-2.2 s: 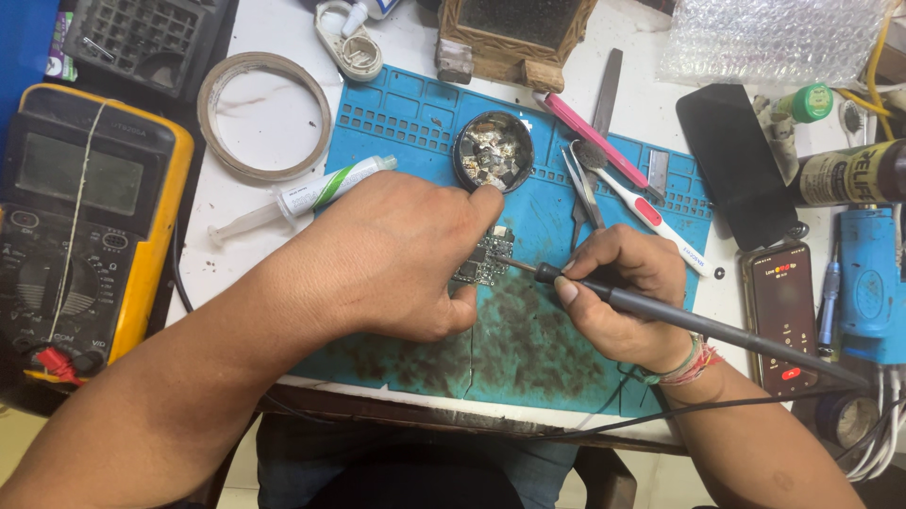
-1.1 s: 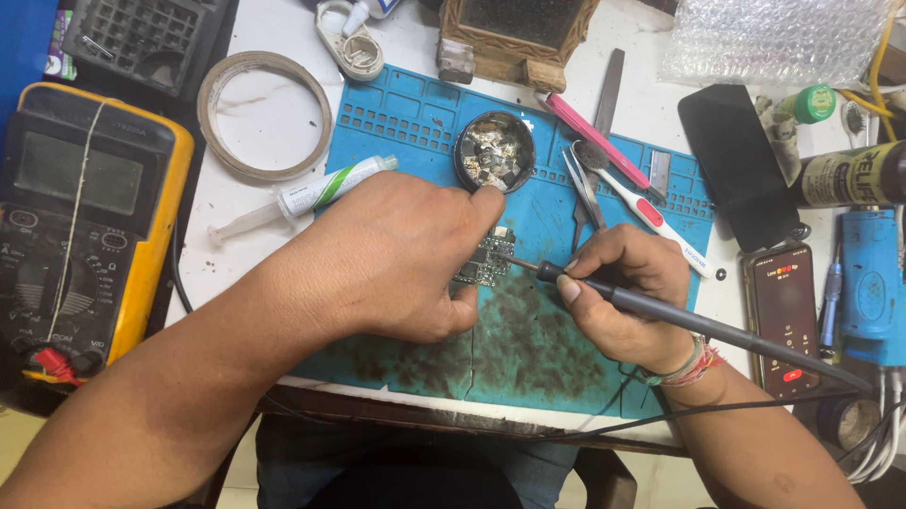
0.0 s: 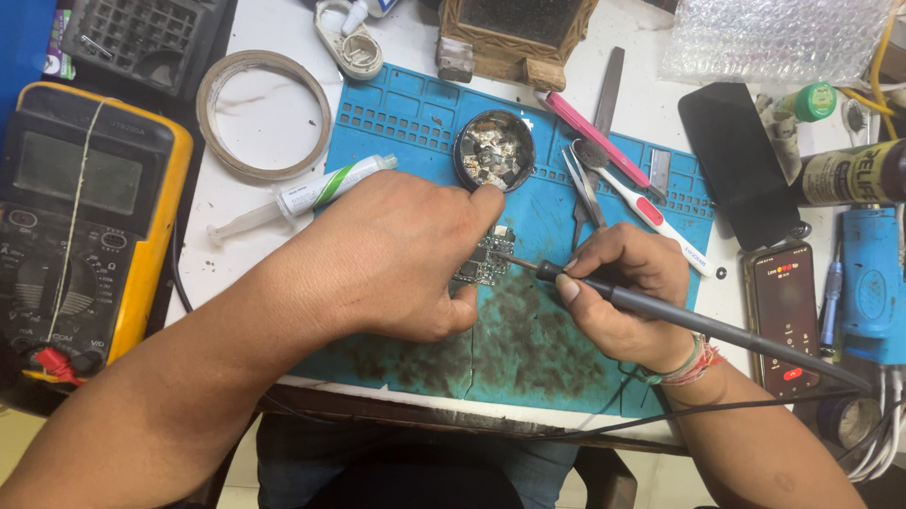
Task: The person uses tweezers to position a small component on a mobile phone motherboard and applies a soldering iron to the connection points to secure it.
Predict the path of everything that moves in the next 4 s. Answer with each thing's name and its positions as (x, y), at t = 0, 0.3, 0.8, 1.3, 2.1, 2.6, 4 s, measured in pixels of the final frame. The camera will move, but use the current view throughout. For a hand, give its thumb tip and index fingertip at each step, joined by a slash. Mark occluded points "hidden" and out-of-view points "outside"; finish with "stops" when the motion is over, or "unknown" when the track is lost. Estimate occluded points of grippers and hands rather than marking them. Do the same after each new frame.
dark grey soldering iron: (646, 305) (646, 304) (646, 305) (645, 303) (644, 301) (662, 278) (648, 305)
right hand: (567, 280)/(584, 275) (568, 279)/(584, 274) (567, 278)/(583, 276) (568, 275)/(582, 273) (568, 274)/(582, 270) (593, 243)/(605, 240) (571, 277)/(584, 270)

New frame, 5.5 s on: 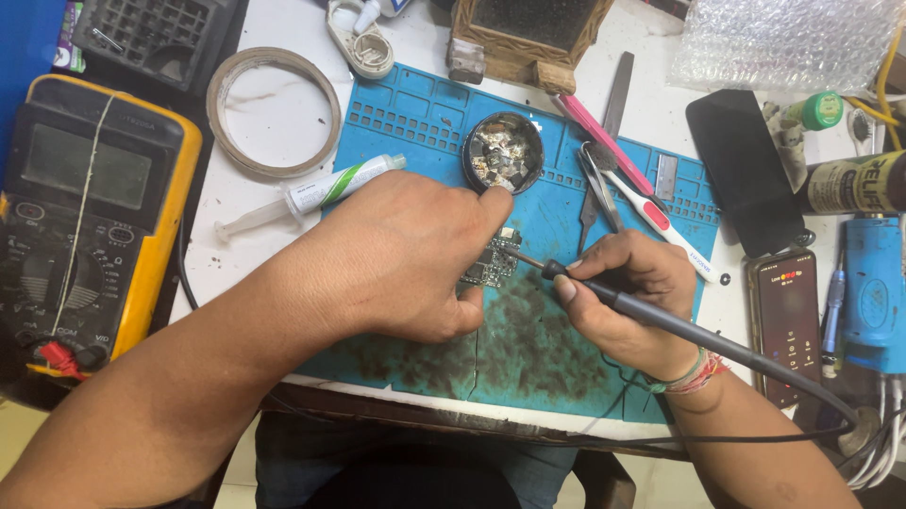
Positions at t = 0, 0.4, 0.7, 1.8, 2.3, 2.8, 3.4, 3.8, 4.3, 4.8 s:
right hand: (565, 284)/(582, 278) (565, 285)/(582, 280) (565, 286)/(582, 282) (566, 291)/(581, 285) (565, 290)/(580, 284) (563, 294)/(578, 288) stops

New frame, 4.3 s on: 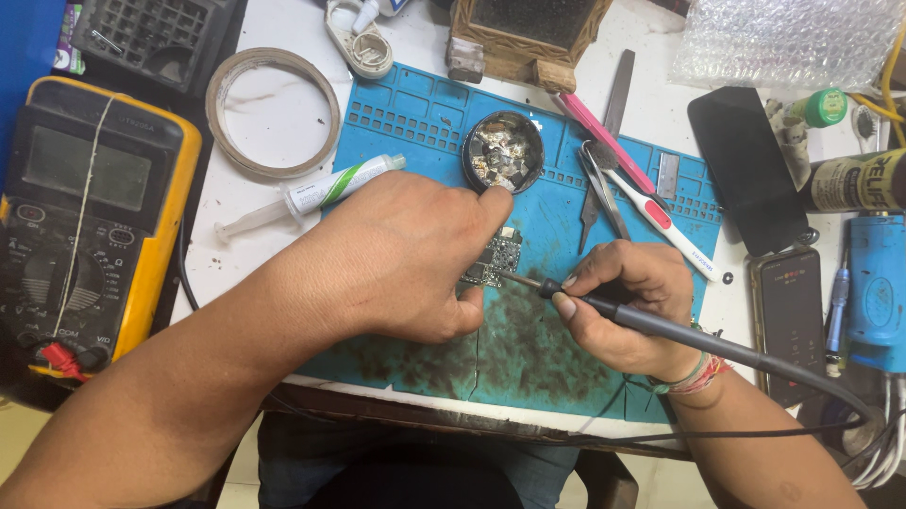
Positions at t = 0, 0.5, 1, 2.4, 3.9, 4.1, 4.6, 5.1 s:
dark grey soldering iron: (646, 322) (646, 321) (646, 320) (644, 323) (669, 316) stops
right hand: (565, 299)/(578, 295) (569, 297)/(581, 293) (568, 300)/(580, 295) (565, 301)/(579, 298) (593, 289)/(600, 284) (597, 288)/(603, 283) (591, 292)/(599, 287) (590, 293)/(597, 287)

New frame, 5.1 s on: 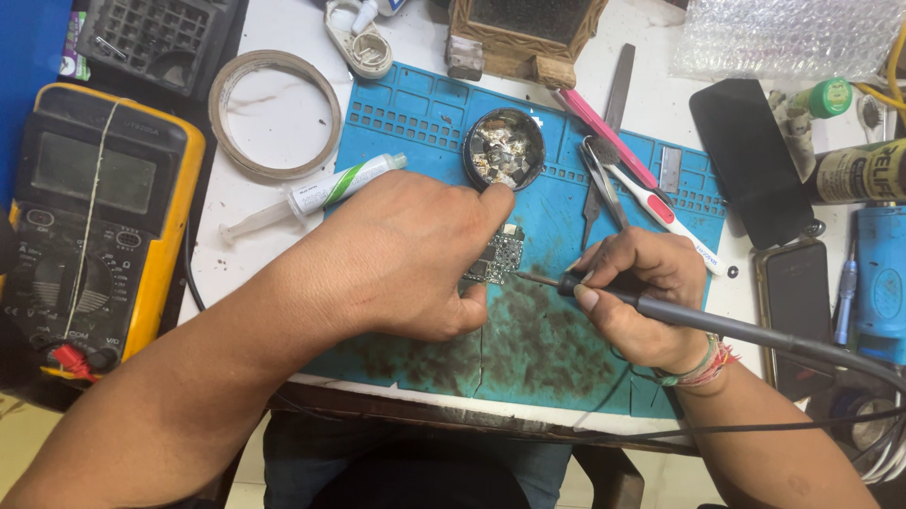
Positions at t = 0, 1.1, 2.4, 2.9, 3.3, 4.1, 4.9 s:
right hand: (590, 292)/(597, 287) (597, 294)/(602, 290) (599, 290)/(603, 285) (599, 287)/(604, 282) (600, 288)/(605, 283) (601, 281)/(606, 276) (602, 274)/(609, 270)

